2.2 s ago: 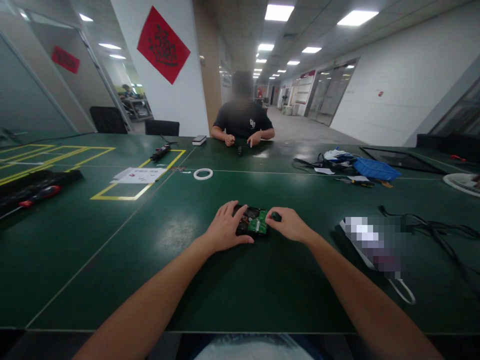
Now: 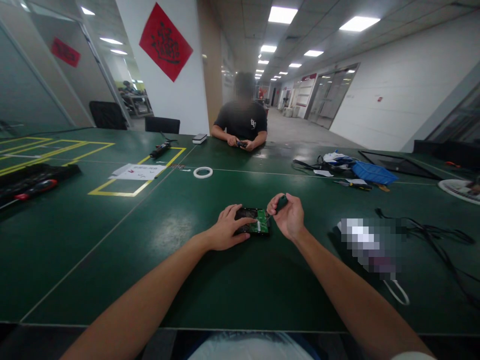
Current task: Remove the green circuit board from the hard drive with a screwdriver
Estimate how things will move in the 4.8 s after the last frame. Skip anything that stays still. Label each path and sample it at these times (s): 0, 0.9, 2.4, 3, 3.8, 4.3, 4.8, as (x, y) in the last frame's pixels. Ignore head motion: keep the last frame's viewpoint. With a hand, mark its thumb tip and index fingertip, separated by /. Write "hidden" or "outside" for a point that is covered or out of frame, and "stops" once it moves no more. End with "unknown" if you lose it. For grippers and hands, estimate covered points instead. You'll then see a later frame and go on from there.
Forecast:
right hand: (287, 194)/(279, 203) (283, 198)/(278, 205) (284, 197)/(274, 199) (280, 201)/(277, 203) (279, 197)/(274, 197) (279, 203)/(277, 203) (283, 202)/(276, 207)

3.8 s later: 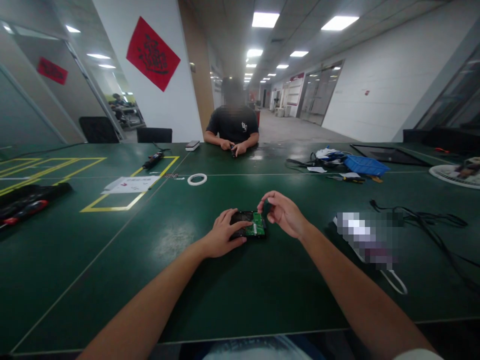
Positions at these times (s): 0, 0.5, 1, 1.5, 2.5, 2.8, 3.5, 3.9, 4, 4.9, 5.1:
screwdriver with dark green handle: (265, 210) (267, 214) (271, 214) (265, 209) (266, 213) (268, 214) (269, 211) (269, 204) (271, 204) (287, 208) (284, 209)
right hand: (268, 199)/(263, 199) (268, 205)/(267, 204) (273, 204)/(267, 209) (271, 198)/(262, 199) (268, 204)/(263, 203) (268, 203)/(262, 204) (268, 198)/(270, 200) (263, 206)/(265, 199) (263, 206)/(268, 201) (283, 210)/(283, 210) (280, 212)/(281, 211)

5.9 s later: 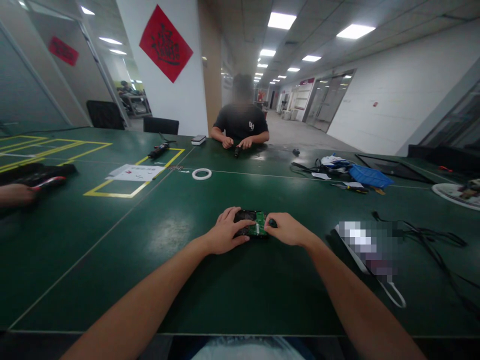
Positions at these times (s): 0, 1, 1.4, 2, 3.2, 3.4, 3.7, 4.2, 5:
screwdriver with dark green handle: (272, 223) (275, 220) (289, 206) (283, 207) (275, 214) stops
left hand: (246, 239)/(254, 223) (247, 239)/(255, 223) (251, 241)/(248, 216) (252, 241)/(255, 220) stops
right hand: (266, 227)/(266, 228) (266, 222)/(268, 224) (292, 192)/(287, 200) (287, 194)/(278, 205) (279, 200)/(275, 205) (280, 201)/(274, 203) (277, 203)/(271, 206) (277, 204)/(273, 206) (274, 202)/(269, 203)

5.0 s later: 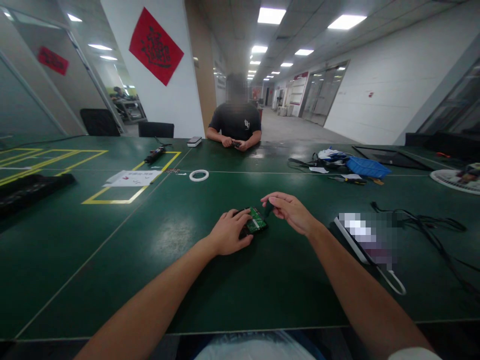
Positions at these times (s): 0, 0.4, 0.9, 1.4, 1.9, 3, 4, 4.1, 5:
black hard drive with green circuit board: (248, 223) (248, 223) (248, 222) (243, 223) (244, 234) (258, 237) stops
screwdriver with dark green handle: (268, 210) (269, 202) (279, 203) (285, 206) (281, 207) (267, 220) (267, 219) (266, 219) (280, 204)
left hand: (251, 238)/(254, 218) (251, 238)/(254, 218) (250, 237)/(254, 217) (254, 230)/(246, 213) (232, 211)/(233, 203) (243, 251)/(251, 222) (243, 249)/(250, 222) stops
right hand: (269, 198)/(265, 199) (264, 204)/(262, 198) (267, 201)/(274, 203) (281, 209)/(282, 208) (279, 208)/(280, 207) (261, 224)/(260, 224) (259, 228)/(261, 226) (259, 227)/(261, 226) (279, 190)/(274, 199)

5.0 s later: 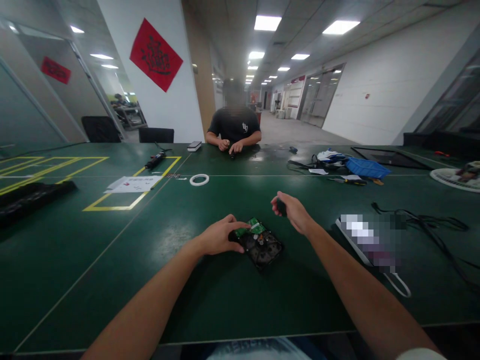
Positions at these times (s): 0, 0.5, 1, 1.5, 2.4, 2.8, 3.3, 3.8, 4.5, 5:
screwdriver with dark green handle: (281, 207) (286, 204) (276, 208) (277, 207) (272, 209) stops
left hand: (244, 252)/(252, 226) (250, 248)/(252, 224) (250, 248)/(251, 224) (248, 249)/(250, 225) (248, 249)/(250, 224) (245, 232)/(250, 224) (242, 229)/(251, 224) stops
right hand: (279, 194)/(275, 202) (289, 190)/(285, 198) (278, 196)/(275, 207) (279, 194)/(276, 205) (277, 194)/(268, 203) (276, 195)/(268, 198) (275, 199)/(268, 200) (276, 200)/(267, 204) (278, 196)/(267, 200) (277, 196)/(270, 202)

